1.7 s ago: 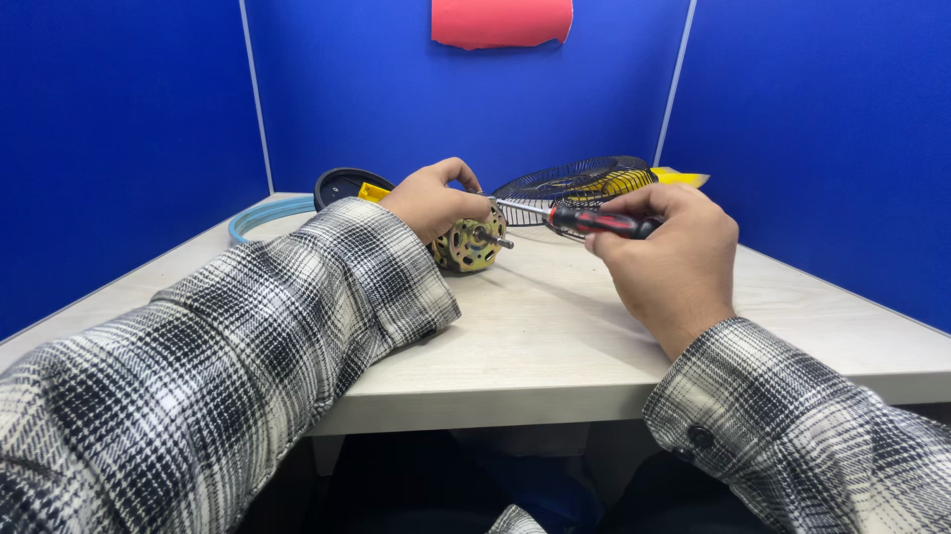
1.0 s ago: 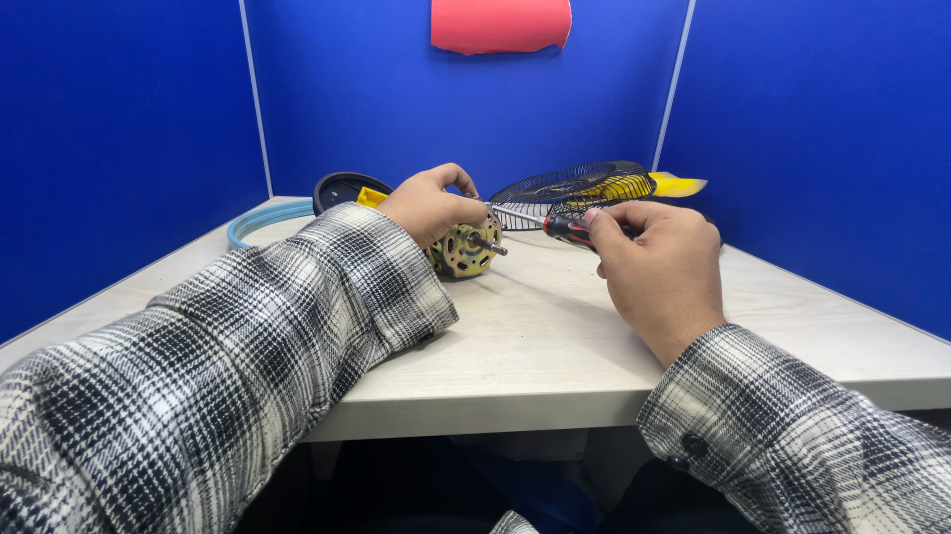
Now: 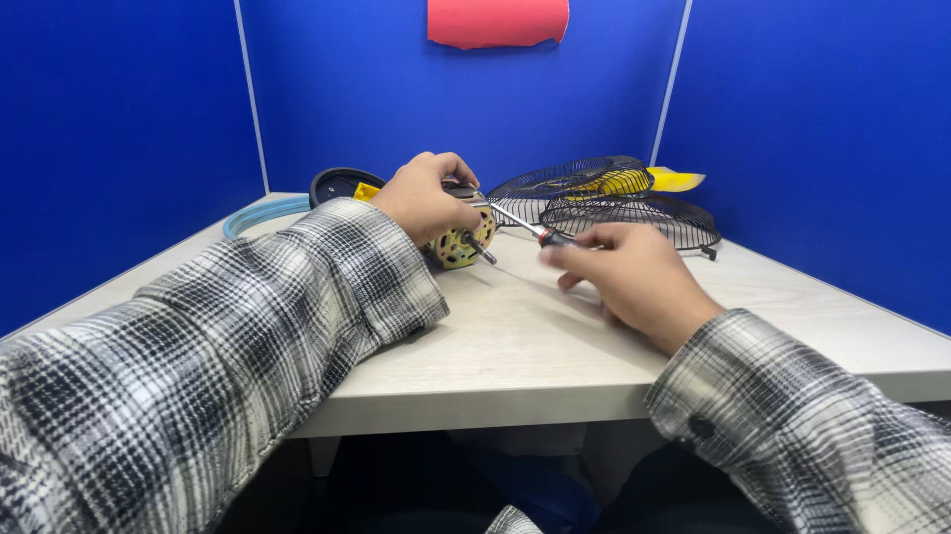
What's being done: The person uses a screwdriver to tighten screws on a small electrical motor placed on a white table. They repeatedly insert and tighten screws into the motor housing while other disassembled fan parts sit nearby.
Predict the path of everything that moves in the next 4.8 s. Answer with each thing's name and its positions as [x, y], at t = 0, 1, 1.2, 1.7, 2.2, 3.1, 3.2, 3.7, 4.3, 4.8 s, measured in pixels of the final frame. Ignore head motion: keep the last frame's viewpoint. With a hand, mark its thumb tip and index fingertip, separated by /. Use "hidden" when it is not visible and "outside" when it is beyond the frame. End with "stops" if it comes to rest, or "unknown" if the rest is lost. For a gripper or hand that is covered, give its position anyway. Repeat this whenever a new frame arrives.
right hand: [553, 258]/[570, 268] [568, 258]/[577, 246] [564, 245]/[581, 237] [562, 248]/[573, 255] [581, 254]/[595, 264] [582, 250]/[599, 226] [582, 255]/[599, 246] [584, 257]/[598, 232] [553, 250]/[564, 270] [564, 259]/[575, 239]

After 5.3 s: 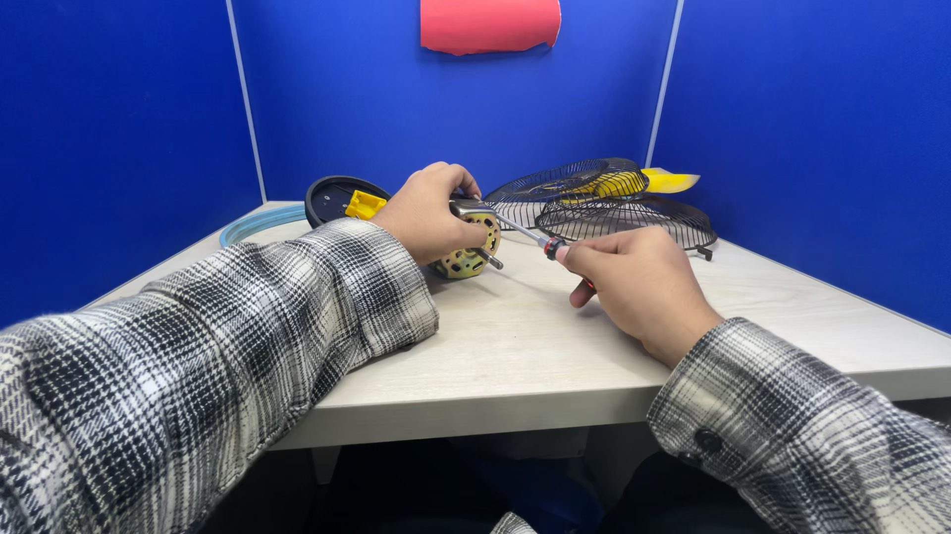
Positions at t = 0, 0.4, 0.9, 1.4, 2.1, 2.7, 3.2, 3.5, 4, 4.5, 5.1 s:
red and black screwdriver: [556, 249] [560, 245] [551, 252] [581, 237] [591, 272] stops
brass-colored fan motor: [462, 246] [467, 244] [467, 246] [476, 240] [528, 251] [538, 250] [536, 247] [538, 248] [544, 255] stops
long silver screw: hidden hidden hidden hidden hidden hidden hidden hidden [494, 163] [572, 217] [566, 226]
left hand: [483, 233]/[468, 203] [490, 233]/[469, 200] [492, 237]/[472, 204] [504, 235]/[458, 185] [555, 247]/[515, 209] [465, 190]/[460, 174] [348, 212]/[324, 209] [350, 218]/[324, 210] [484, 171]/[485, 164] [567, 230]/[566, 210] [553, 219]/[552, 187]
right hand: [559, 252]/[561, 266] [571, 243]/[565, 264] [546, 257]/[541, 247] [594, 241]/[585, 246] [531, 290]/[571, 224] [540, 268]/[584, 248] [559, 269]/[581, 246] [560, 269]/[580, 249] [572, 213]/[581, 210] [580, 216]/[566, 240] [578, 233]/[577, 231]

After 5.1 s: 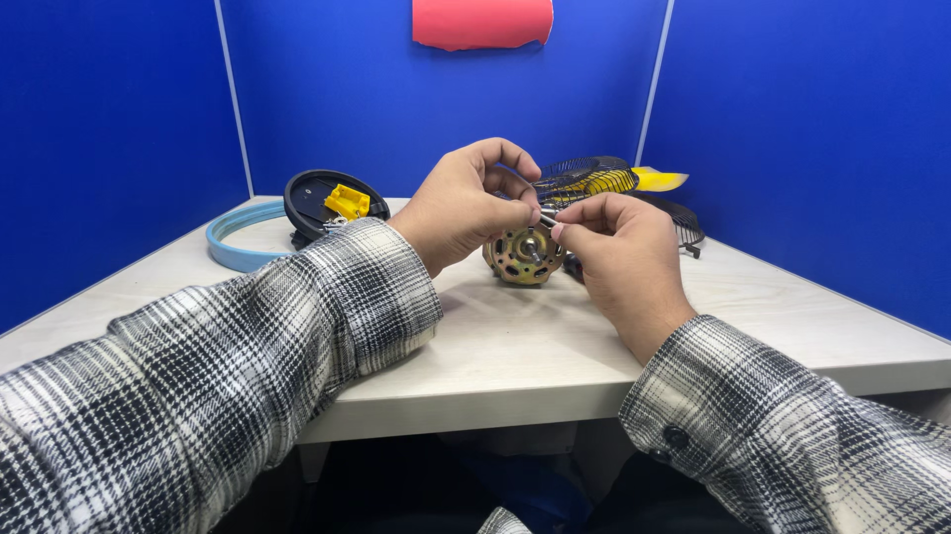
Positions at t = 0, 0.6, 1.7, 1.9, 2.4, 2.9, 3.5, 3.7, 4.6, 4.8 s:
left hand: [533, 212]/[533, 179] [533, 214]/[533, 182] [532, 214]/[533, 182] [530, 214]/[531, 183] [529, 213]/[528, 184] [527, 214]/[528, 183] [525, 211]/[523, 188] [528, 209]/[520, 185] stops
right hand: [559, 226]/[558, 225] [552, 224]/[554, 228] [553, 214]/[542, 233] [548, 232]/[551, 230] [552, 228]/[550, 237] [539, 234]/[548, 229] [542, 228]/[551, 230] stops

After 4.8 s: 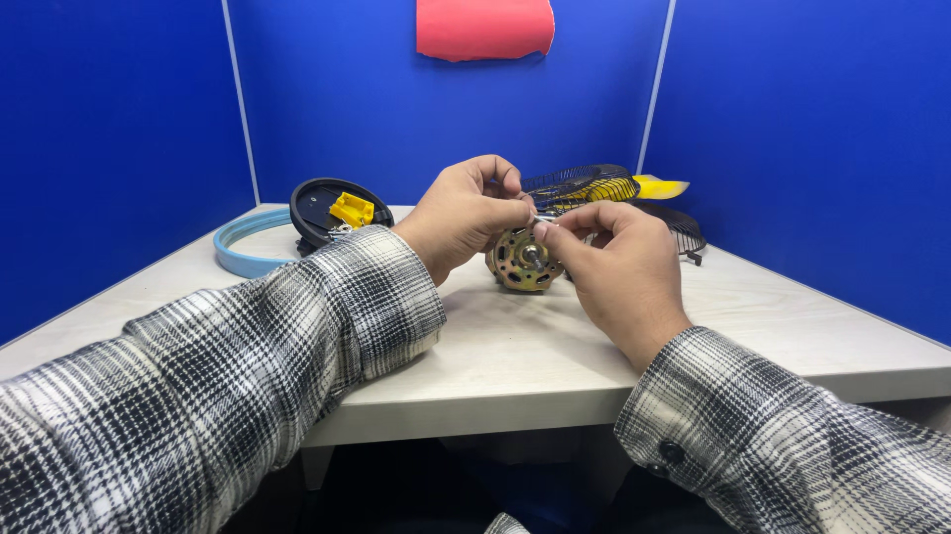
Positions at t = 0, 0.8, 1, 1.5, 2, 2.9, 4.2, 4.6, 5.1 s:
long silver screw: [542, 218] [550, 220] [546, 223] [551, 220] [471, 262] [530, 228] hidden hidden hidden
left hand: [532, 209]/[516, 194] [534, 210]/[517, 187] [534, 213]/[515, 191] [539, 229]/[548, 219] [469, 199]/[462, 173] [485, 204]/[487, 182] [494, 216]/[488, 200] [495, 213]/[494, 200] [503, 213]/[493, 196]
right hand: [543, 233]/[558, 239] [546, 231]/[554, 222] [557, 224]/[554, 230] [569, 222]/[568, 218] [499, 262]/[489, 247] [546, 239]/[549, 232] [536, 238]/[548, 205] stops

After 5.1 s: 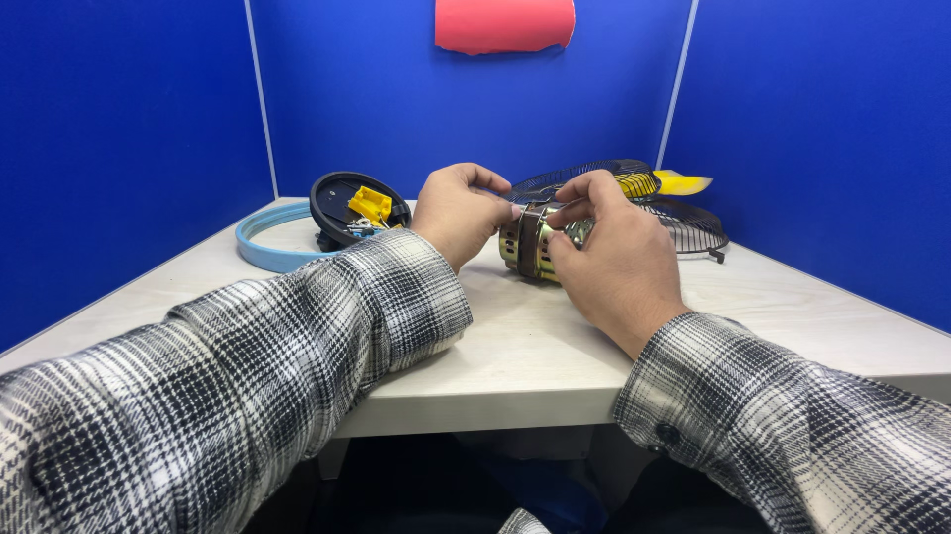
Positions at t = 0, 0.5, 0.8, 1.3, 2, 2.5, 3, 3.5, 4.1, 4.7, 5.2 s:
left hand: [517, 208]/[507, 190] [513, 208]/[510, 189] [514, 213]/[518, 194] [515, 207]/[510, 183] [519, 208]/[483, 156] [515, 211]/[481, 158] [521, 215]/[494, 149] [522, 210]/[515, 177] [526, 207]/[498, 173] [524, 212]/[475, 174] [518, 214]/[502, 178]
right hand: [552, 237]/[567, 202] [551, 216]/[566, 183] [554, 217]/[576, 173] [554, 219]/[570, 172] [559, 220]/[572, 176] [559, 219]/[576, 170] [564, 221]/[587, 164] [564, 220]/[594, 152] [563, 219]/[585, 163] [564, 217]/[583, 176] [565, 219]/[589, 174]

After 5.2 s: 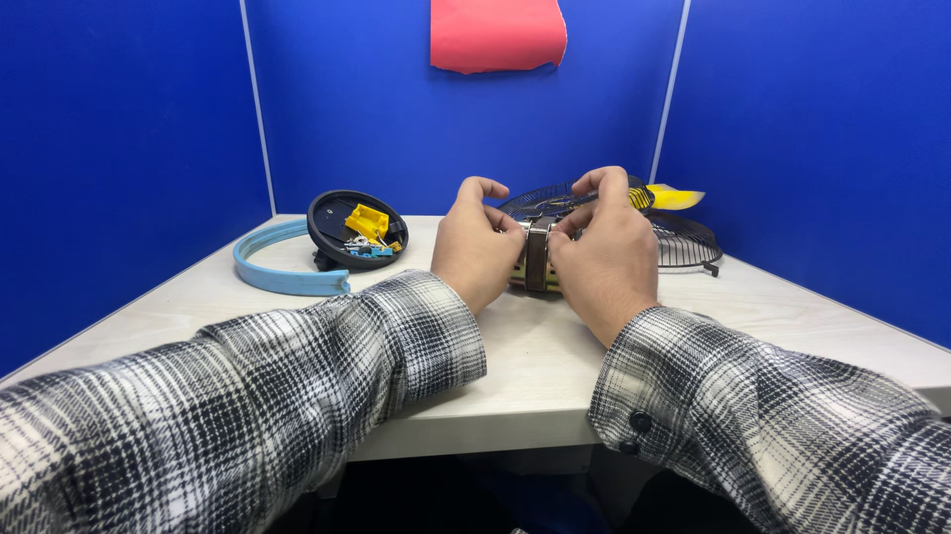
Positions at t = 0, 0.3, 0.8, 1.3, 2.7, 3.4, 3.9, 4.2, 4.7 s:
left hand: [513, 232]/[497, 196] [510, 228]/[505, 210] [509, 231]/[506, 214] [511, 225]/[495, 193] [508, 222]/[467, 190] [511, 228]/[473, 185] [510, 228]/[469, 186] [513, 221]/[471, 191] [503, 231]/[463, 195]
right hand: [558, 237]/[581, 193] [558, 237]/[580, 196] [550, 240]/[560, 202] [550, 239]/[556, 210] [541, 242]/[558, 196] [541, 244]/[557, 200] [538, 245]/[555, 201] [541, 247]/[556, 203] [545, 241]/[563, 197]

